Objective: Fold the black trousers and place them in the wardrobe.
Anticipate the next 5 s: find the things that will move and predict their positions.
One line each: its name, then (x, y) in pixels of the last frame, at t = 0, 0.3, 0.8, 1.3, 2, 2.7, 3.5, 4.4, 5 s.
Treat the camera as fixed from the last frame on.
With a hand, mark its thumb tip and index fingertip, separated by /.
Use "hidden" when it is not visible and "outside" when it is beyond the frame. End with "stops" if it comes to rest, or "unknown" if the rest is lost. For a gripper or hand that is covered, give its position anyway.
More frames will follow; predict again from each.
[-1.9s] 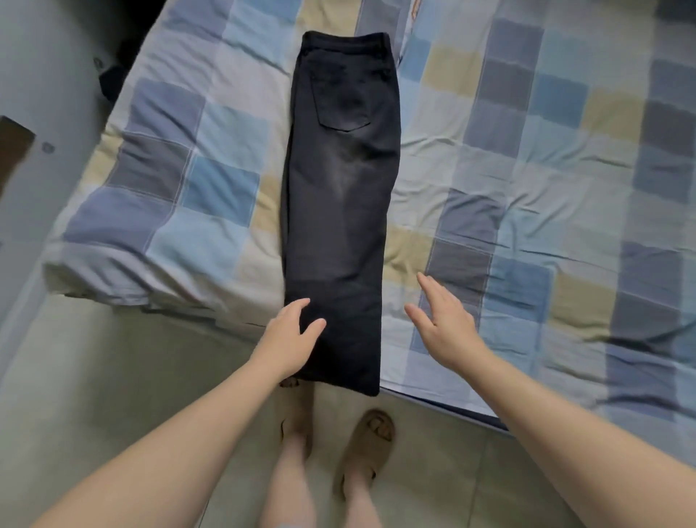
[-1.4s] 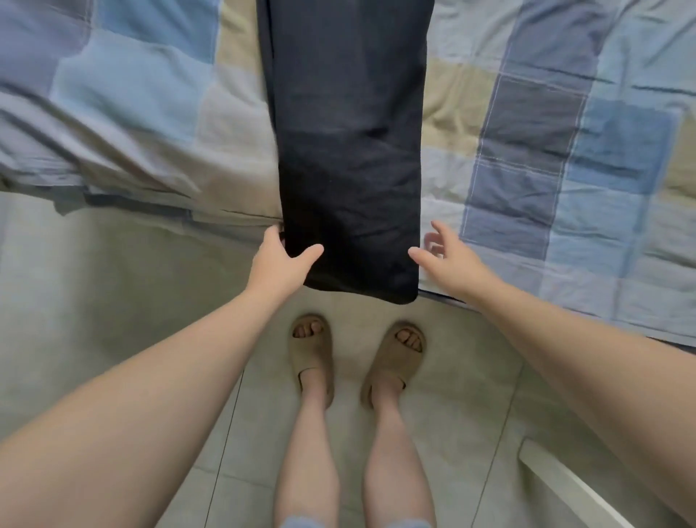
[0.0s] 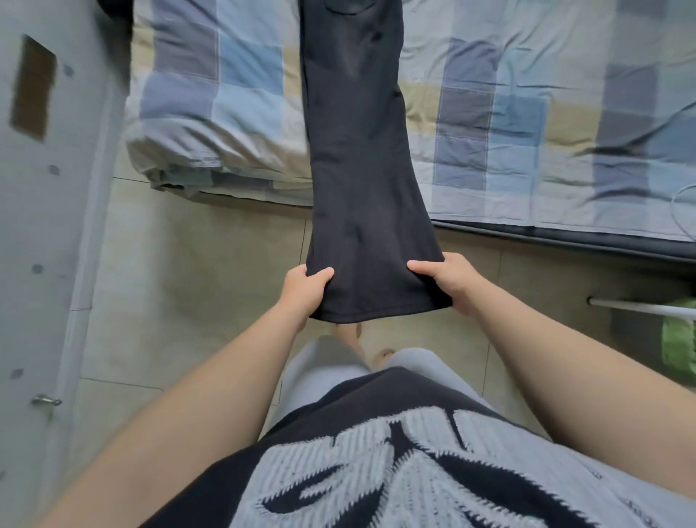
black trousers: (361, 152) (361, 176) (362, 240) (354, 150) (354, 52) (357, 78) (354, 95) (360, 117) (363, 55)
left hand: (330, 270)/(330, 270) (320, 313)/(325, 321) (313, 398)/(317, 410) (305, 221)/(304, 231) outside (340, 27)/(343, 33) (337, 165)/(309, 170) (330, 172)/(321, 189) (308, 26)/(319, 45)
right hand: (405, 264)/(407, 261) (422, 319)/(424, 315) (429, 404)/(429, 402) (428, 212)/(427, 219) outside (396, 35)/(393, 45) (376, 163)/(391, 167) (395, 181)/(399, 191) (415, 61)/(409, 63)

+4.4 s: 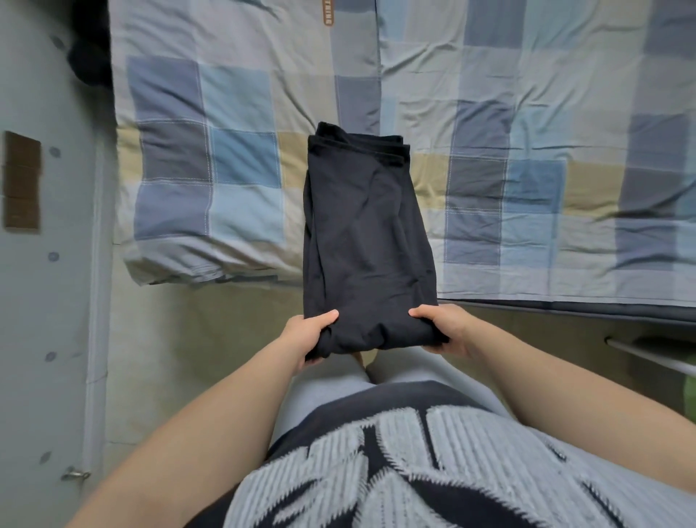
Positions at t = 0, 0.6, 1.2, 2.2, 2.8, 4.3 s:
black trousers: (367, 245) (367, 183) (370, 180) (373, 216) (418, 255) outside
left hand: (338, 312)/(330, 320) (305, 158)/(318, 171) (367, 184)/(350, 145) (355, 197)/(346, 224) (383, 225)/(374, 215) outside
right hand: (408, 315)/(413, 319) (424, 178)/(417, 180) (386, 190)/(397, 169) (407, 203)/(398, 235) (465, 268)/(446, 275) outside

